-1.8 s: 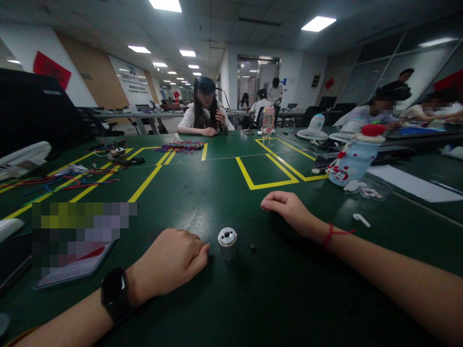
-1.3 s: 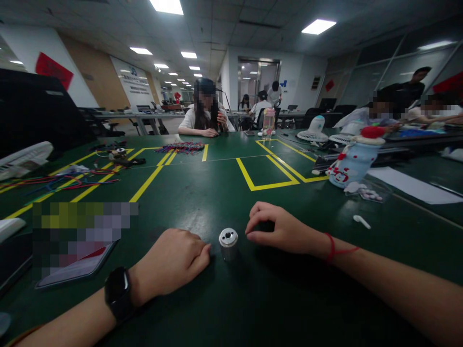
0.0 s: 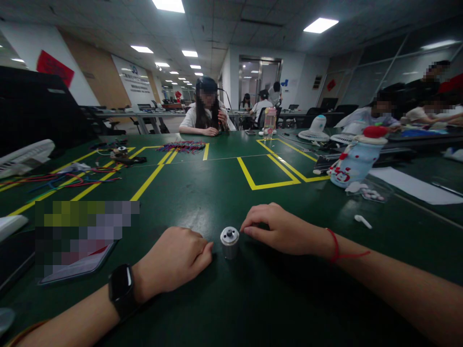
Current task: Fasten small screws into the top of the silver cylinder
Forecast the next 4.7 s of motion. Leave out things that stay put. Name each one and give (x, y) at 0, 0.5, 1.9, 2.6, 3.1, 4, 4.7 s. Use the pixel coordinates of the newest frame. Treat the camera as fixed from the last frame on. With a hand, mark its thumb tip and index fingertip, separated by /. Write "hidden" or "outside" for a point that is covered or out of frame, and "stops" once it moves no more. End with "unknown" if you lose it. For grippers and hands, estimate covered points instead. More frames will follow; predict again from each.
small black screw: (230, 233) (240, 219) (234, 225) (230, 233) (230, 233) (250, 243) (255, 245)
right hand: (248, 233)/(242, 235) (245, 223)/(242, 222) (239, 229)/(237, 224) (274, 183)/(268, 200) (265, 193)/(262, 207) (256, 250)/(253, 249) (260, 233)/(256, 226)

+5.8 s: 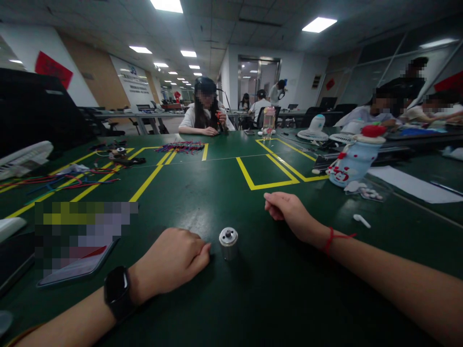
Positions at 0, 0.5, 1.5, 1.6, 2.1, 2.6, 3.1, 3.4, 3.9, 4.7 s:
small black screw: (229, 233) (229, 233) (229, 233) (229, 233) (252, 244) (227, 232) (229, 234) (229, 234) (229, 234) (227, 227)
left hand: (211, 246)/(194, 264) (211, 245)/(195, 263) (211, 247)/(195, 265) (211, 247)/(195, 264) (211, 247)/(195, 263) (214, 248)/(197, 263) (213, 250)/(196, 263) (213, 251)/(196, 262) (210, 236)/(192, 257) (196, 212)/(183, 237)
right hand: (264, 195)/(266, 211) (249, 223)/(250, 227) (256, 224)/(252, 222) (261, 203)/(260, 208) (257, 250)/(254, 242) (230, 237)/(226, 232) (268, 189)/(265, 199) (255, 207)/(255, 213) (240, 234)/(231, 223) (230, 227)/(228, 225)

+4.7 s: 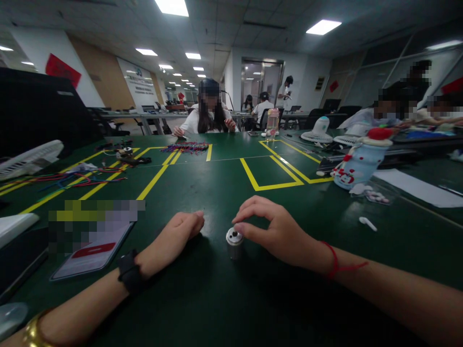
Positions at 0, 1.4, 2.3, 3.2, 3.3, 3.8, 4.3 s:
small black screw: (234, 227) (257, 248) (235, 231) (235, 234) (235, 234) (233, 231) (256, 240)
left hand: (203, 211)/(191, 235) (220, 242)/(207, 257) (218, 237)/(207, 253) stops
right hand: (238, 226)/(236, 225) (258, 229)/(251, 227) (239, 237)/(235, 233) (265, 207)/(261, 210) (265, 207)/(263, 212) (235, 232)/(233, 232) (261, 243)/(260, 242)

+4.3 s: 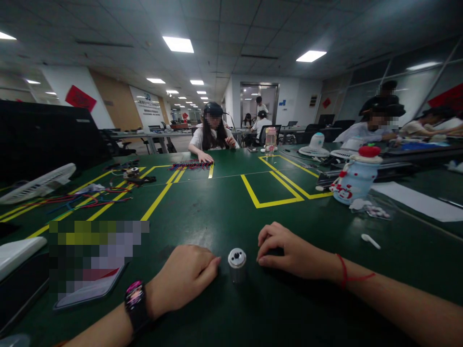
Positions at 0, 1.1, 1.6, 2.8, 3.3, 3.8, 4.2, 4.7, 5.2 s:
small black screw: (258, 261) (261, 264) (236, 252) (234, 254) (253, 263) (254, 265) (237, 253) (249, 251) (233, 256)
right hand: (262, 266)/(262, 264) (271, 277)/(263, 258) (240, 257)/(237, 251) (235, 257)/(234, 259) (257, 267)/(254, 267) (261, 270)/(255, 270) (243, 261)/(238, 252) (253, 255)/(250, 252) (237, 260)/(230, 257)

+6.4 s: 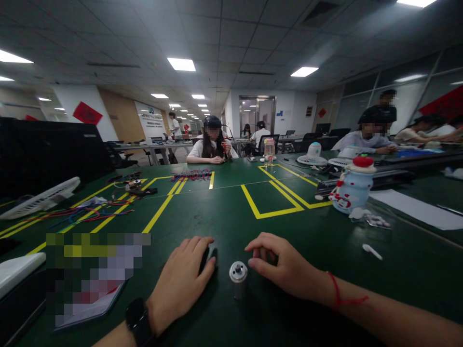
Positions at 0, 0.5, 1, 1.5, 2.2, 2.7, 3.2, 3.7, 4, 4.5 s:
small black screw: (238, 269) (236, 265) (255, 277) (261, 276) (259, 276) (235, 266) (239, 269) (239, 269) (235, 265) (257, 280)
left hand: (214, 257)/(216, 243) (217, 260)/(222, 255) (216, 262)/(211, 273) (217, 264)/(210, 275) (217, 266)/(206, 286) stops
right hand: (251, 263)/(247, 255) (239, 268)/(234, 264) (261, 282)/(255, 279) (266, 286)/(257, 276) (265, 280)/(261, 277) (240, 269)/(232, 266) (261, 238)/(265, 250) (245, 262)/(243, 261) (237, 274)/(235, 265) (262, 283)/(259, 280)

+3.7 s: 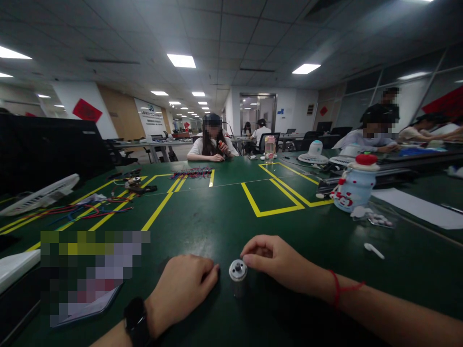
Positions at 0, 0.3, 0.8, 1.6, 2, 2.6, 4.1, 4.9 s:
small black screw: (238, 267) (235, 263) (257, 279) (248, 263) (243, 254) (235, 265) (253, 269) (260, 273)
right hand: (244, 261)/(243, 259) (236, 273)/(234, 263) (262, 282)/(259, 279) (260, 279)/(254, 267) (247, 260)/(244, 256) (240, 271)/(231, 262) (259, 271)/(255, 271) (271, 275)/(264, 269)

